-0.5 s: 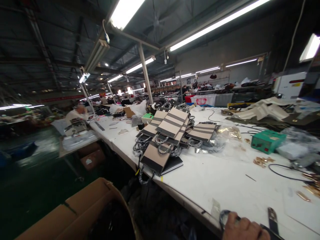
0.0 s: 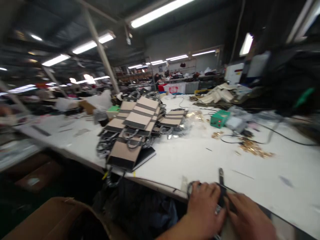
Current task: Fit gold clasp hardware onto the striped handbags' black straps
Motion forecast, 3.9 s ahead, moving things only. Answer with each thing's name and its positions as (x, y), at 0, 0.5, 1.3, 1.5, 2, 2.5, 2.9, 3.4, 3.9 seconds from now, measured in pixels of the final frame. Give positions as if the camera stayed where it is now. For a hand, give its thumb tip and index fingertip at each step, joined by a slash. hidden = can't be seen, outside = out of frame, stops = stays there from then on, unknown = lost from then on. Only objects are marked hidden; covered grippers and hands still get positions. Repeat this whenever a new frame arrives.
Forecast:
small metal clasp plate: hidden outside (285, 174) (286, 178) (217, 182) (215, 184) stops
left hand: (226, 210)/(221, 190) (218, 200)/(221, 186) (219, 201)/(219, 184) (220, 201)/(220, 185) (222, 207)/(219, 186) stops
right hand: (229, 207)/(220, 195) (227, 201)/(223, 195) (291, 181)/(283, 175) (293, 179)/(290, 179) (224, 186)/(219, 185) (222, 187)/(218, 187) (221, 187)/(218, 187) (222, 188)/(217, 187) (223, 189)/(218, 188)

